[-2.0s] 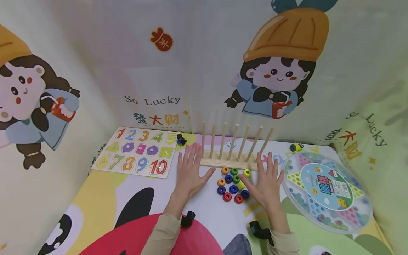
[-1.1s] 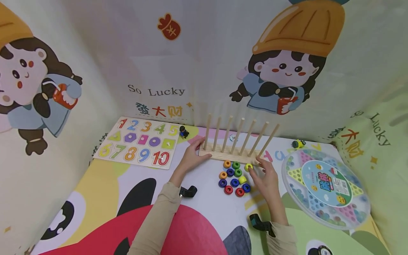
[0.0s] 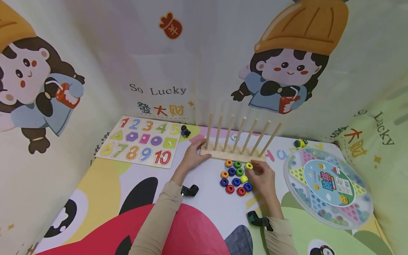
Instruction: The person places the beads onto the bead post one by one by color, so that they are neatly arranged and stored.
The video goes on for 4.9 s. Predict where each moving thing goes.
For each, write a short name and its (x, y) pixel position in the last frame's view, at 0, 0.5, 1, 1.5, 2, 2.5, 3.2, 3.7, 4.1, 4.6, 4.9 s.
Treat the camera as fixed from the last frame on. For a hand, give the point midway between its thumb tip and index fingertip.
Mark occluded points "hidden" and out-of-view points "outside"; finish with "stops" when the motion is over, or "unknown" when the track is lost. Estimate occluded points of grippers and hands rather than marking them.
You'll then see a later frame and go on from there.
yellow ring bead: (249, 166) (250, 159) (244, 146) (233, 124) (217, 111) (213, 110) (207, 149) stops
yellow ring bead: (244, 179) (244, 179) (244, 179) (244, 179) (244, 179) (244, 179) (244, 179) (244, 179) (244, 179) (246, 179) (250, 171)
right hand: (249, 167) (251, 161) (245, 147) (234, 125) (217, 110) (212, 110) (219, 113) (242, 140) (248, 165) (244, 180) (249, 172)

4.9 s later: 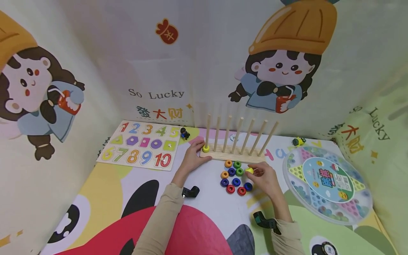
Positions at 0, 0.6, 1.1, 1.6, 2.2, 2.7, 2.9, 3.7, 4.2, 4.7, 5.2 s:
yellow ring bead: (249, 171) (236, 141) (222, 122) (214, 113) (206, 146) stops
right hand: (248, 171) (236, 142) (221, 123) (212, 114) (209, 113) (219, 120) (224, 125) (237, 151) (239, 159) (238, 164) (235, 165)

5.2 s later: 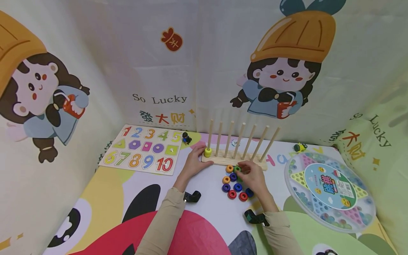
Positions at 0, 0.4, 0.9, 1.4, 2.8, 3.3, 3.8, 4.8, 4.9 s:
green ring bead: (237, 169) (238, 168) (236, 155) (232, 138) (222, 120) (216, 155) stops
right hand: (237, 170) (237, 169) (235, 155) (233, 138) (222, 119) (226, 120) (235, 146) (242, 177) (242, 177)

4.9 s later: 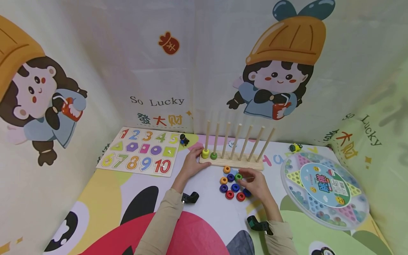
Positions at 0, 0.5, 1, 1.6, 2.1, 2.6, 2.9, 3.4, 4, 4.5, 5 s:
green ring bead: (238, 177) (239, 172) (234, 157) (229, 143) (226, 134) (221, 122) (220, 120) (214, 152) stops
right hand: (239, 177) (239, 173) (235, 158) (229, 143) (226, 135) (220, 122) (219, 121) (222, 123) (231, 147) (228, 163) (225, 170)

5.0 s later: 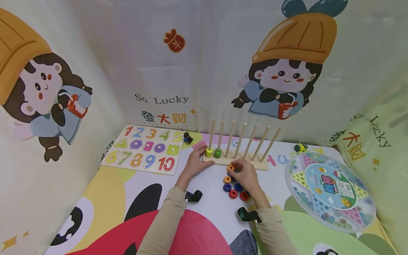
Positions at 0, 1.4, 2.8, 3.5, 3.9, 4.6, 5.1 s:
orange ring bead: (231, 168) (238, 128) (226, 156) stops
orange ring bead: (227, 179) (227, 179) (227, 179) (227, 179) (227, 179) (229, 161) (233, 143)
right hand: (229, 170) (239, 128) (235, 150) (229, 175) (226, 180) (229, 162) (233, 144)

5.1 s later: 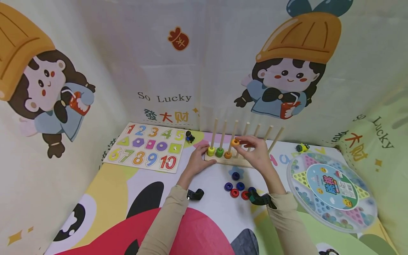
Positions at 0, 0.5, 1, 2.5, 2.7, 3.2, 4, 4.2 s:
orange ring bead: (235, 142) (239, 119) (234, 127) (229, 152) stops
dark blue ring bead: (235, 176) (235, 176) (235, 176) (235, 176) (235, 176) (237, 177) (245, 154) (248, 143)
right hand: (235, 144) (240, 120) (239, 120) (238, 173) (236, 175) (234, 178) (246, 156) (249, 145)

